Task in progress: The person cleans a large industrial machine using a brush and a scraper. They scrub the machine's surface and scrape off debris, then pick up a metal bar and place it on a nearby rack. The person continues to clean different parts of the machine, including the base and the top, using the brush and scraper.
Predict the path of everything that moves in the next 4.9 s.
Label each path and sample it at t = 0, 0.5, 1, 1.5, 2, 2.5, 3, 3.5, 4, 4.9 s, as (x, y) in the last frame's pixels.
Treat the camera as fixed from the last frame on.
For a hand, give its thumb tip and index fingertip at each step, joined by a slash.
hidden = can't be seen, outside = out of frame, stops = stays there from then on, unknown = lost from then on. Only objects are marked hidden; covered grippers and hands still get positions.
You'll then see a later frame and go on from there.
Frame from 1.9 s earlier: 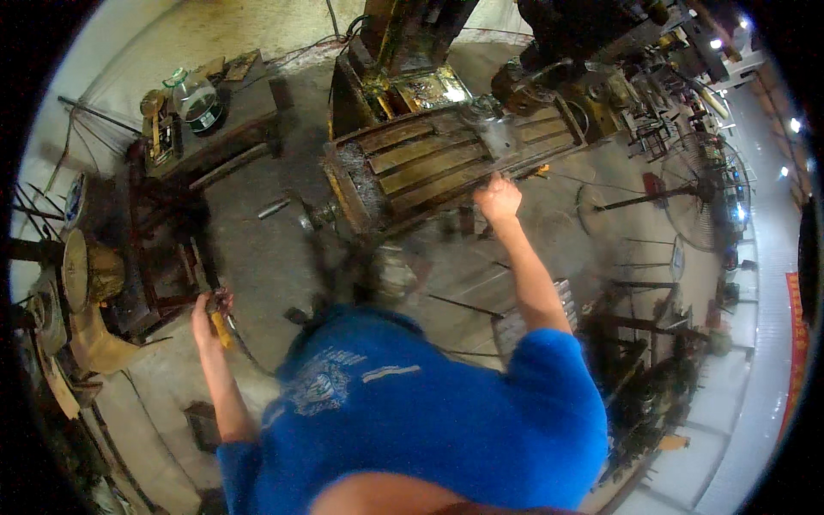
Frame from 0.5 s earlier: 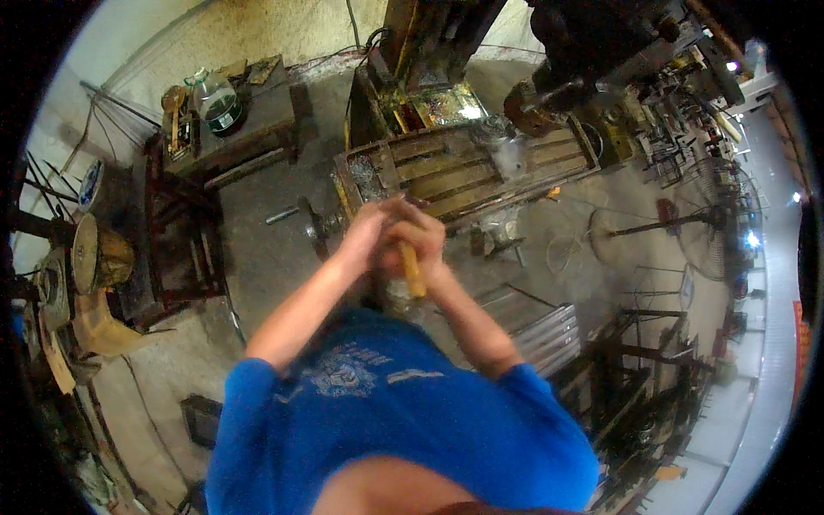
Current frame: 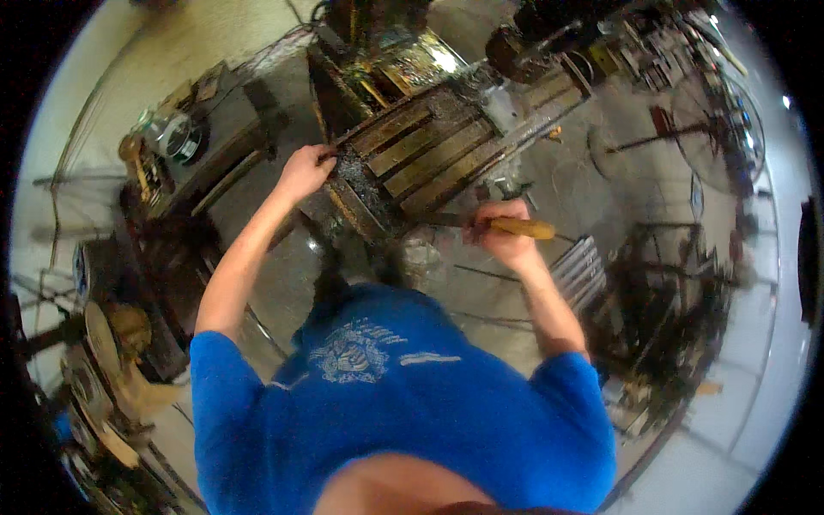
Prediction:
flat metal scraper with yellow wooden handle: (483, 224) (448, 209) (465, 235) (462, 268) (449, 268) (436, 254) (414, 240) (408, 240) (437, 291) outside
left hand: (331, 162)/(331, 154) (361, 160)/(350, 161) (355, 160)/(345, 157) (359, 162)/(347, 160) (360, 161)/(341, 160) (367, 167)/(345, 161) (371, 170)/(348, 163) (374, 160)/(361, 150) (427, 188)/(417, 158) (512, 499)/(524, 495)
right hand: (478, 230)/(480, 234) (443, 223)/(445, 226) (463, 246)/(463, 246) (474, 290)/(464, 283) (451, 277)/(453, 274) (438, 260)/(437, 266) (410, 247)/(409, 246) (407, 235)/(408, 233) (445, 298)/(441, 297) outside

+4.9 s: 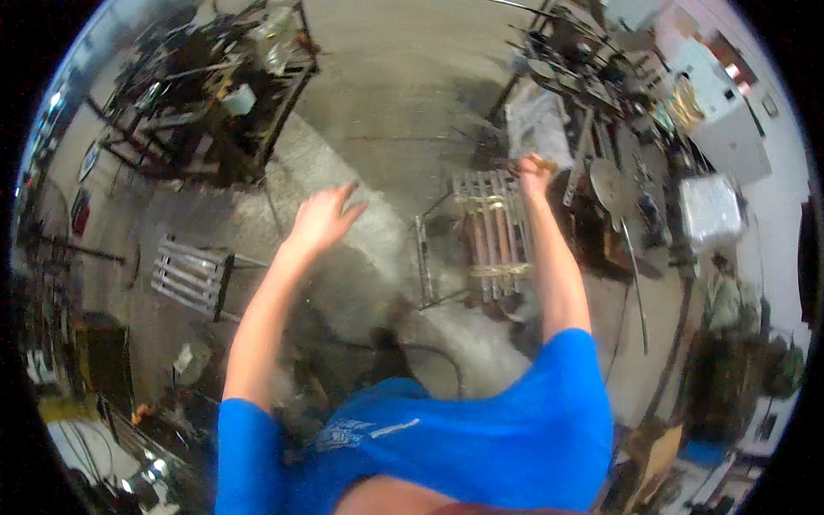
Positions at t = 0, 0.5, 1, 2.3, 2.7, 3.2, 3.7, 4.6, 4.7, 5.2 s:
flat metal scraper with yellow wooden handle: (518, 165) (277, 302) (232, 468) (225, 503) (234, 469) (243, 494) (245, 498) (257, 463) (271, 434) (479, 206)
left hand: (362, 206)/(351, 182) (252, 456)/(240, 450) outside outside outside outside outside (235, 497)/(237, 498) (228, 470)/(228, 471) (306, 312)/(294, 302)
right hand: (524, 161)/(523, 158) (268, 304)/(274, 303) (228, 468)/(230, 465) (226, 502)/(227, 499) (231, 467)/(232, 463) (243, 491)/(243, 490) (246, 494)/(242, 493) (264, 455)/(261, 454) (281, 426)/(280, 424) (483, 196)/(470, 193)

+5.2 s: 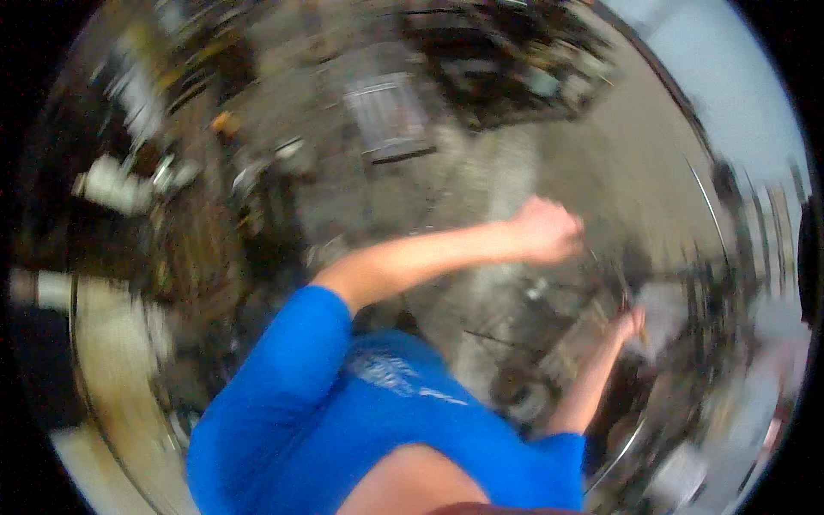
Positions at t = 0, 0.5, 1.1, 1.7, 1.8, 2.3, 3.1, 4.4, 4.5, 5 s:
flat metal scraper with yellow wooden handle: (624, 301) (297, 252) (235, 292) (240, 292) (259, 289) (537, 268) (393, 219) (230, 347) (223, 318) (239, 398)
left hand: (566, 240)/(555, 227) (208, 331)/(205, 320) (205, 321)/(199, 313) (190, 326)/(190, 318) (196, 327)/(197, 318) (456, 206)/(473, 194) (348, 261)/(344, 257) (213, 350)/(212, 346) (205, 327)/(206, 322) (234, 412)/(228, 393)
right hand: (633, 299)/(627, 289) (309, 244)/(311, 245) (240, 287)/(245, 285) (242, 293)/(244, 295) (259, 290)/(261, 292) (540, 267)/(534, 265) (395, 220)/(400, 225) (255, 180)/(243, 190) (254, 214)/(225, 232) (249, 402)/(242, 398)

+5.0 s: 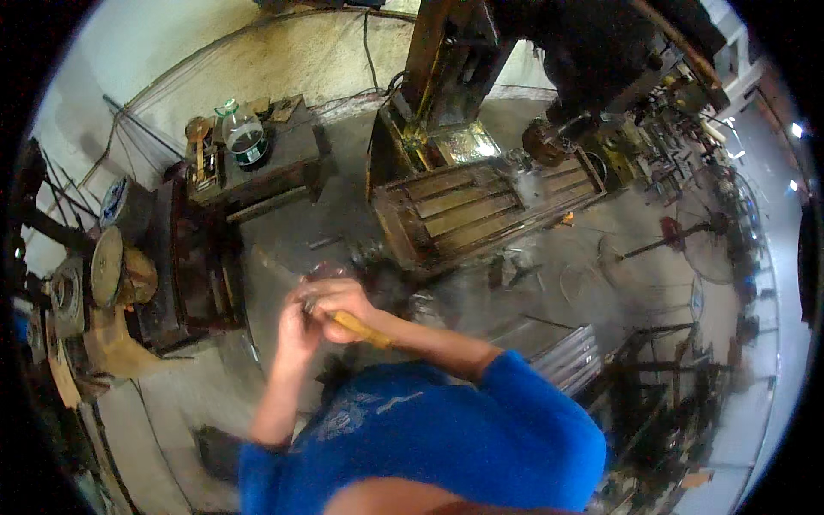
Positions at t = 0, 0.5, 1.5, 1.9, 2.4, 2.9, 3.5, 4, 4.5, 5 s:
flat metal scraper with yellow wooden handle: (322, 304) (407, 188) (470, 125) (472, 108) hidden hidden (472, 115) (470, 118) (470, 117) (480, 126)
left hand: (300, 287)/(320, 277) (240, 275)/(245, 262) (227, 155)/(231, 158) (244, 120)/(249, 124) (258, 113)/(263, 114) (270, 112)/(274, 113) (266, 121)/(270, 122) (272, 118)/(275, 119) (274, 110)/(280, 111) (267, 115)/(270, 117)
right hand: (323, 327)/(326, 317) (402, 192)/(392, 186) (471, 126)/(469, 127) (469, 102)/(468, 108) (467, 101)/(470, 101) (479, 112)/(479, 112) (469, 115)/(468, 117) (466, 120)/(466, 122) (474, 115)/(475, 117) (482, 123)/(482, 126)

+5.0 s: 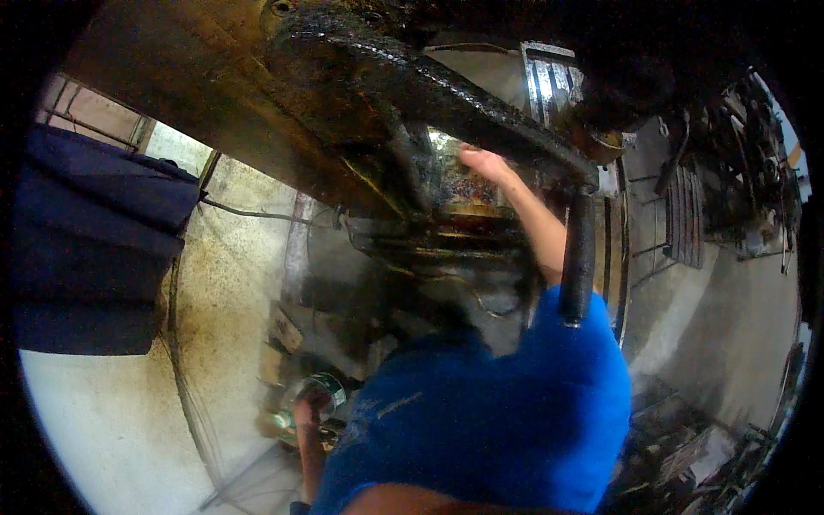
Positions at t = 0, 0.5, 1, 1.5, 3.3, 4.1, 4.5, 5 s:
flat metal scraper with yellow wooden handle: (460, 149) (444, 145) (450, 159) (472, 154) (465, 179) (454, 134) (450, 157) (450, 168)
left hand: (316, 393)/(317, 388) (320, 395)/(319, 388) (323, 393)/(319, 386) (317, 388)/(319, 383) (328, 393)/(328, 388) (326, 403)/(333, 397) (330, 406)/(335, 403) (317, 408)/(319, 402)
right hand: (460, 146)/(460, 146) (442, 145)/(446, 147) (447, 161)/(453, 165) (465, 162)/(472, 170) (463, 177)/(468, 176) (449, 135)/(456, 139) (443, 154)/(445, 158) (441, 161)/(446, 168)

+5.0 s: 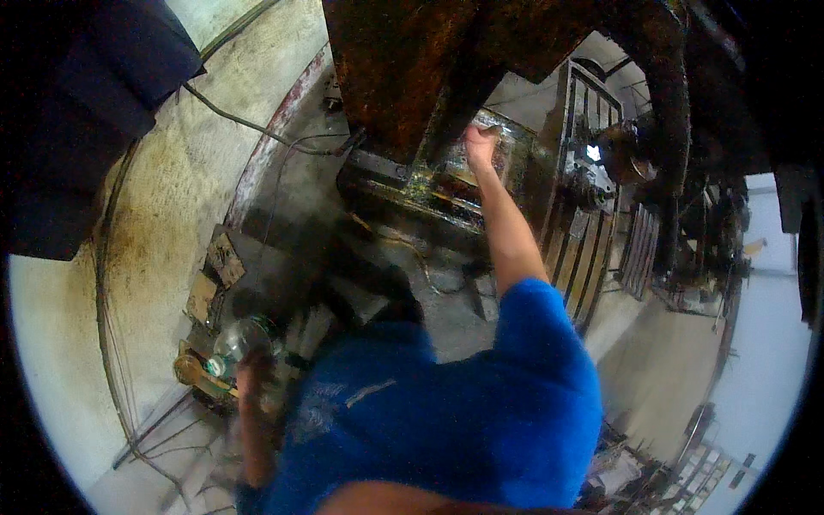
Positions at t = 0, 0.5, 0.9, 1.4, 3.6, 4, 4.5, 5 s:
flat metal scraper with yellow wooden handle: (475, 134) (501, 173) (483, 196) (475, 175) (390, 238) (401, 238) (417, 227) (450, 230)
left hand: (264, 356)/(265, 349) (257, 348)/(257, 335) (288, 339)/(291, 336) (299, 315)/(302, 308) (318, 245)/(317, 245) (325, 260)/(327, 253) (390, 235)/(389, 234) (432, 233)/(426, 236)
right hand: (470, 124)/(470, 132) (495, 169)/(491, 176) (476, 209)/(485, 198) (473, 175)/(474, 175) (383, 237)/(394, 235) (402, 240)/(408, 239) (393, 240)/(402, 238) (435, 237)/(443, 238)

